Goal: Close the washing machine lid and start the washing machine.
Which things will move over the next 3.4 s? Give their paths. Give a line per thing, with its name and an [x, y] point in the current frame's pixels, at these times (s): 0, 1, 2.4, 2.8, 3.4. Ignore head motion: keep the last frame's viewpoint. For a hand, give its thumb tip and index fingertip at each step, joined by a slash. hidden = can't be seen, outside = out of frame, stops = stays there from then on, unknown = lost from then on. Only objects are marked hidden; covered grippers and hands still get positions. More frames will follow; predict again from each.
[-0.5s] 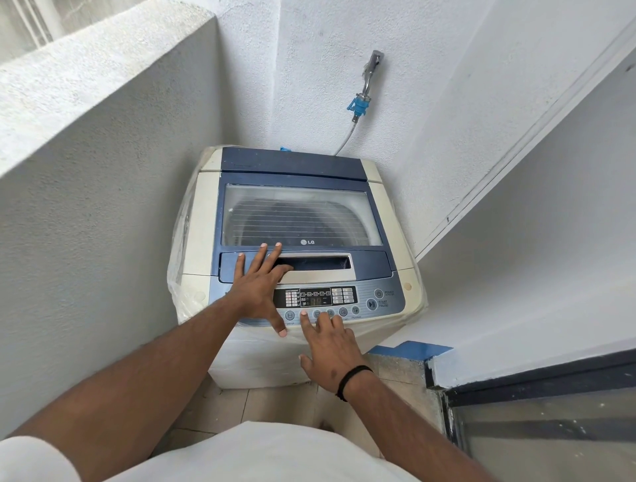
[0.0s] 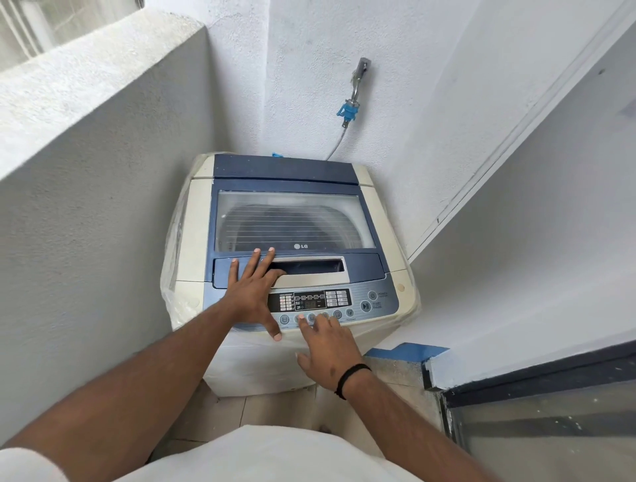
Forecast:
right hand: [298, 350]/[304, 314] [342, 341]/[359, 311] [357, 350]/[374, 311] stops

